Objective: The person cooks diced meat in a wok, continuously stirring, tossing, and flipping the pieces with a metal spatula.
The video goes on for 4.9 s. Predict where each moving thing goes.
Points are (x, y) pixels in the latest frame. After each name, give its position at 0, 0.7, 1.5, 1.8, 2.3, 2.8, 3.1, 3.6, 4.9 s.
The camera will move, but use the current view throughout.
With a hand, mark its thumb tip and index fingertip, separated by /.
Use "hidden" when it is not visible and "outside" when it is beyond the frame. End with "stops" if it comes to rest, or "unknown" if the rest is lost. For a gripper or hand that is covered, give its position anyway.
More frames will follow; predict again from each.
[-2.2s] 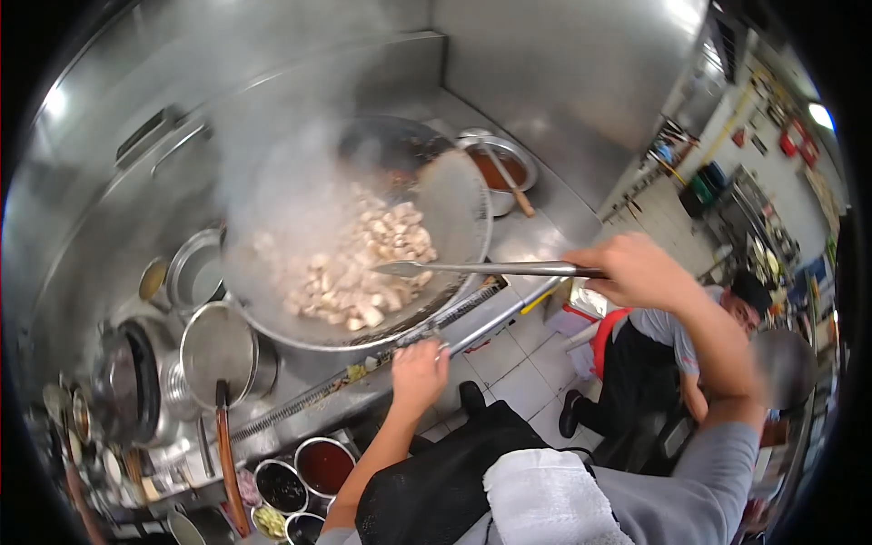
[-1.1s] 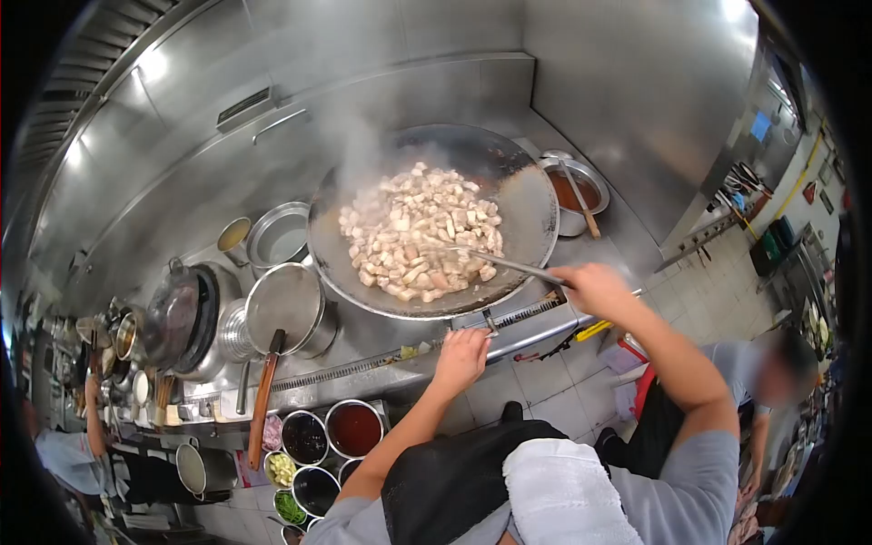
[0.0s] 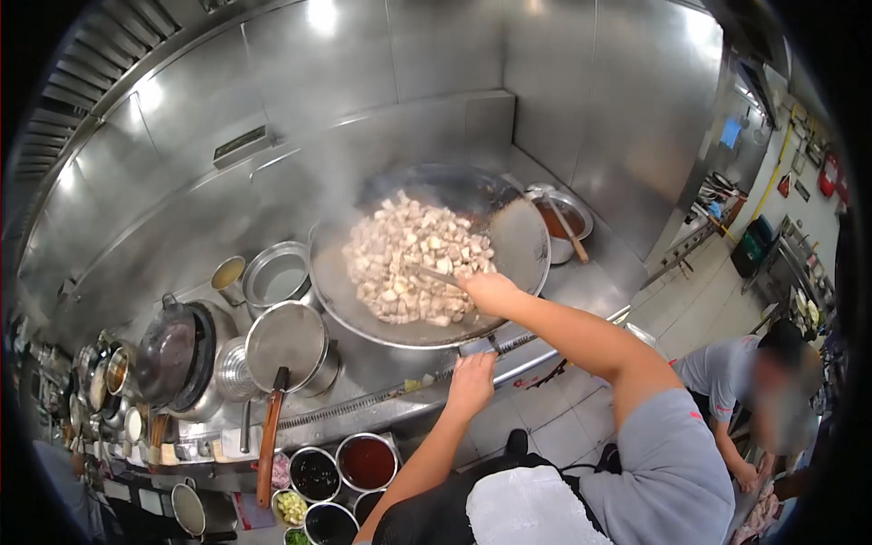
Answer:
large metal wok: (429, 256) (432, 250) (447, 251) (442, 251) (444, 245) (436, 254) (434, 252) (431, 252) (452, 243)
long-handled metal spatula: (443, 278) (510, 290) (496, 272) (566, 281) (465, 238) (498, 265) (512, 283) (496, 276) (497, 194)
left hand: (494, 363)/(495, 353) (494, 358)/(490, 354) (502, 357)/(493, 359) (502, 356)/(489, 361) (505, 351)/(490, 360) (504, 357)/(490, 362) (504, 358)/(489, 364) (503, 357)/(487, 361) (493, 340)/(488, 356)
right hand: (477, 291)/(468, 283) (565, 303)/(546, 291) (552, 286)/(536, 276) (621, 284)/(602, 272) (479, 247)/(476, 244) (536, 280)/(526, 268) (566, 316)/(559, 307) (541, 315)/(530, 319) (552, 185)/(549, 180)

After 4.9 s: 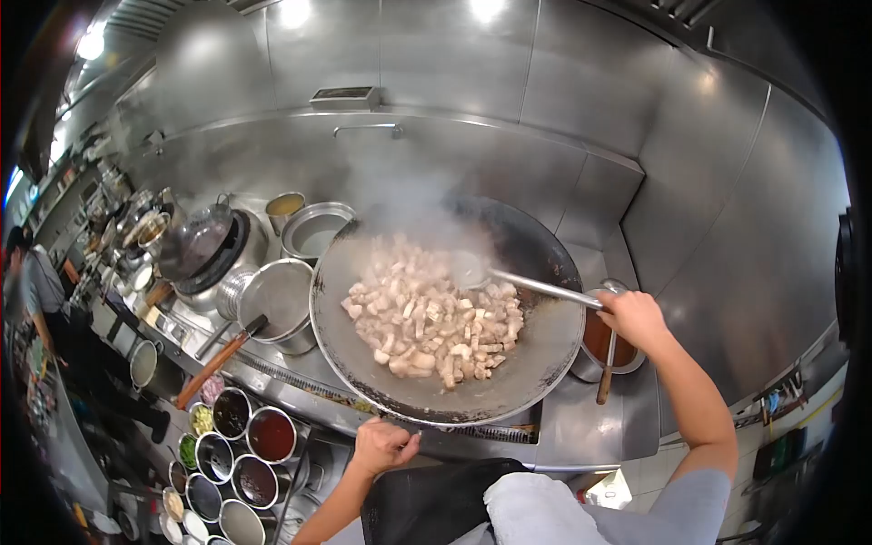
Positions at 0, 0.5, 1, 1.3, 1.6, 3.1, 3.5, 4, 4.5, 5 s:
large metal wok: (447, 311) (437, 303) (429, 311) (415, 315) (399, 313) (378, 313) (380, 307) (378, 315) (381, 318) (380, 309)
long-handled metal spatula: (534, 285) (514, 271) (475, 307) (501, 348) (500, 388) (457, 408) (373, 389) (411, 320) (414, 413) (372, 334)
left hand: (417, 433)/(398, 444) (411, 431)/(393, 442) (412, 433)/(395, 442) (412, 436)/(392, 444) (409, 446)/(396, 444) (392, 452)/(390, 445) (392, 451)/(390, 443) (391, 452)/(389, 446) (384, 464)/(394, 451) (375, 463)/(385, 457)
right hand: (604, 310)/(605, 302) (566, 284)/(566, 277) (533, 317)/(527, 305) (569, 376)/(566, 359) (579, 442)/(581, 415) (513, 481)/(506, 450) (414, 440)/(407, 412) (433, 344)/(431, 335) (465, 495)/(465, 459) (385, 360)/(390, 344)

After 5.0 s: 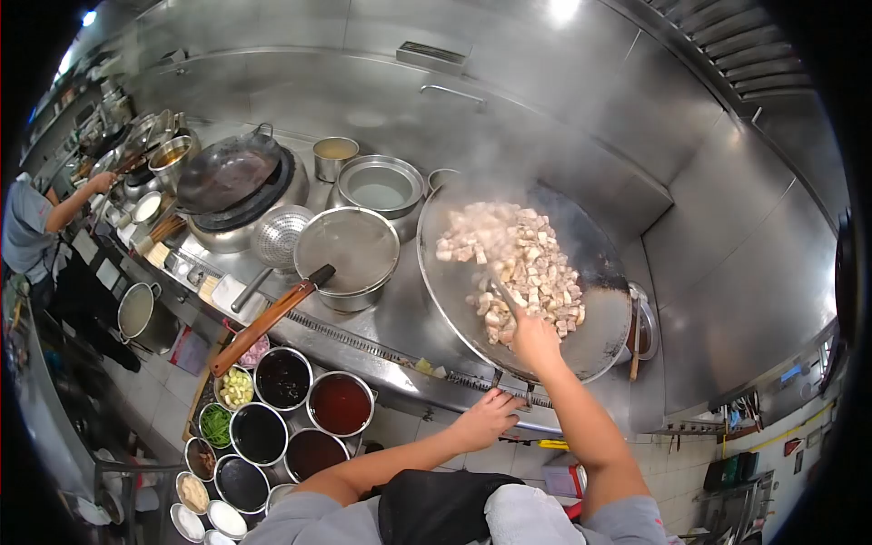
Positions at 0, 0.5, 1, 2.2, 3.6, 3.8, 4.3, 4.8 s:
large metal wok: (522, 279) (531, 280) (531, 276) (550, 283) (583, 297) (578, 293) stops
long-handled metal spatula: (508, 301) (525, 313) (603, 388) (617, 377) (632, 298) (650, 294) (576, 249) (616, 292)
left hand: (506, 425)/(513, 418) (509, 425)/(524, 414) (525, 413)/(526, 404) (537, 413)/(526, 407) (546, 395)/(535, 407) stops
right hand: (523, 326)/(523, 312) (558, 360)/(550, 337) (648, 431)/(642, 407) (644, 421)/(645, 400) (662, 328)/(659, 326) (676, 321)/(675, 320) (599, 268)/(603, 260) (655, 314)/(662, 308)

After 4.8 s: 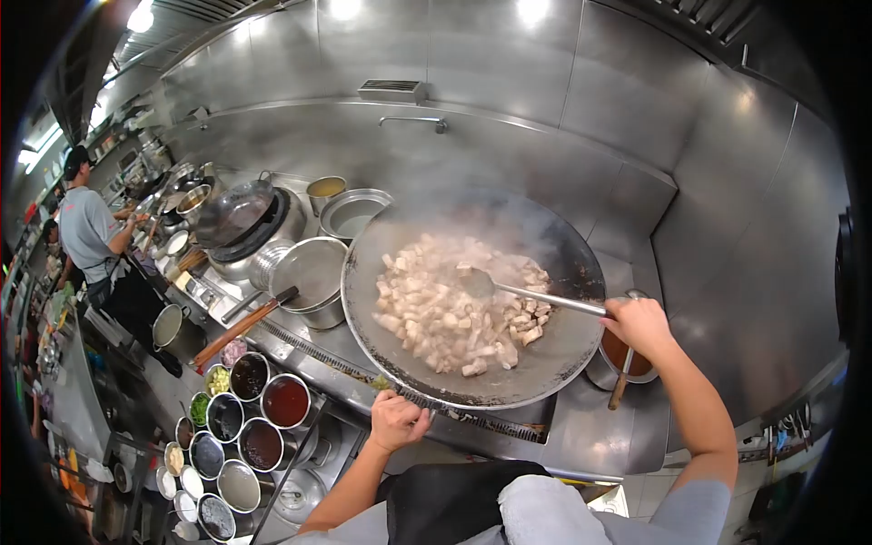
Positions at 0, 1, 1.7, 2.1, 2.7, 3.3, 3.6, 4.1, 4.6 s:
large metal wok: (471, 297) (470, 297) (457, 294) (449, 293) (451, 293) (444, 293) stops
long-handled metal spatula: (541, 296) (497, 273) (520, 392) (444, 378) (450, 337) (407, 400) (444, 304) (428, 341) (383, 379)
left hand: (427, 407)/(414, 417) (429, 408)/(415, 419) (424, 431)/(422, 424) (416, 428)/(417, 421) (410, 430)/(410, 421) (390, 437)/(406, 418) (388, 435)/(406, 417) (383, 440)/(401, 421) (376, 444)/(394, 432)
right hand: (603, 320)/(615, 312) (543, 293)/(548, 285) (583, 456)/(586, 426) (473, 425)/(469, 398) (473, 378)/(469, 359) (446, 457)/(447, 432) (444, 321)/(446, 313) (462, 404)/(463, 379) (408, 415)/(412, 396)

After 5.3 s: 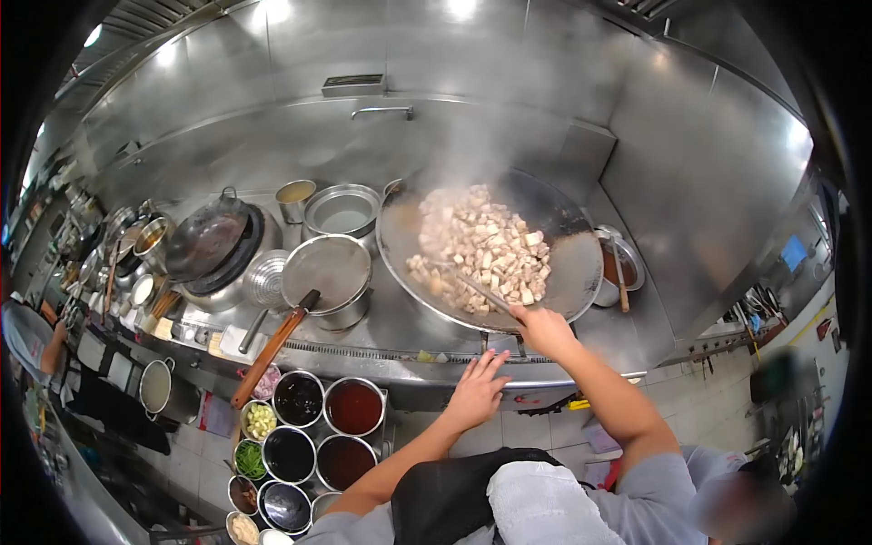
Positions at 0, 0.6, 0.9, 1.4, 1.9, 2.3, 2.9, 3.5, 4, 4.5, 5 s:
large metal wok: (489, 251) (500, 250) (502, 250) (505, 255) (512, 258) (515, 255) (515, 255) (501, 247) stops
long-handled metal spatula: (481, 290) (559, 310) (526, 256) (579, 321) (587, 332) (586, 331) (573, 317) (610, 237) (527, 211) (596, 211) (554, 212)
left hand: (499, 392)/(509, 376) (521, 376)/(527, 352) (524, 373)/(529, 346) (519, 378)/(527, 352) (527, 375)/(535, 353) (510, 417)/(519, 389) (494, 401)/(493, 378) (537, 344)/(531, 343) (522, 332)/(517, 340) stops
right hand: (524, 320)/(515, 307) (595, 332)/(590, 325) (534, 271)/(532, 270) (596, 357)/(595, 340) (597, 383)/(595, 372) (600, 380)/(593, 371) (600, 369)/(601, 380) (638, 260)/(645, 261) (555, 214)/(556, 210) (631, 219)/(640, 217) (576, 216)/(581, 211)

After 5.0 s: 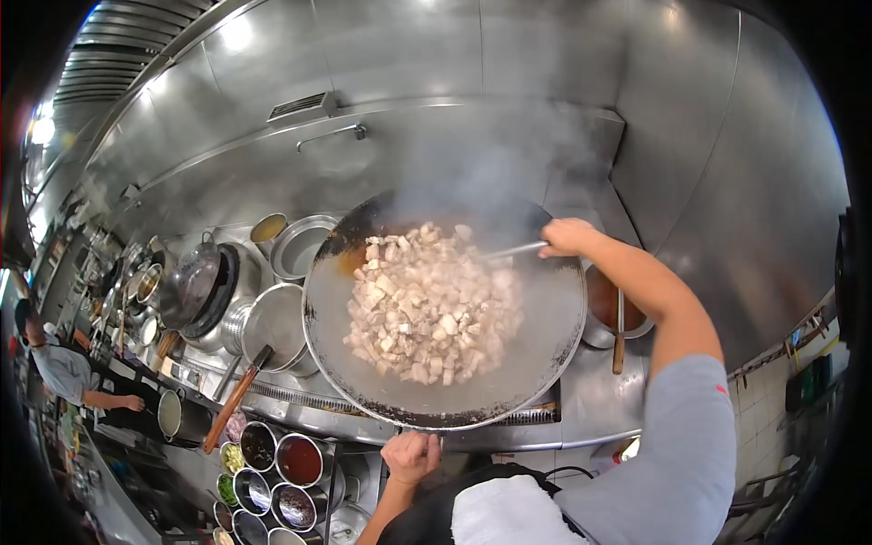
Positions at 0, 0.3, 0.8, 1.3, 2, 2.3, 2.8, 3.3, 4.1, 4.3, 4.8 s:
large metal wok: (444, 308) (441, 312) (432, 319) (432, 319) (446, 322) (456, 320) (458, 326) (435, 322) (428, 316) (432, 317) (447, 319)
long-handled metal spatula: (514, 251) (471, 286) (485, 412) (471, 481) (522, 436) (547, 463) (554, 483) (431, 446) (442, 402) (476, 453) (501, 381)
left hand: (433, 431)/(425, 444) (434, 433)/(423, 444) (433, 468)/(429, 459) (428, 465)/(431, 458) (438, 467)/(437, 461) (447, 473)/(446, 467) (428, 481)/(430, 485) (417, 482)/(417, 484) (419, 484)/(428, 461) (423, 482)/(435, 462) (436, 482)/(445, 462)
right hand: (544, 255)/(555, 244) (508, 296)/(519, 284) (558, 462)/(556, 441) (527, 526)/(520, 511) (534, 463)/(536, 450) (561, 506)/(565, 496) (576, 516)/(574, 506) (458, 467)/(461, 455) (502, 452)/(495, 426) (536, 503)/(531, 473) (516, 407)/(516, 402)

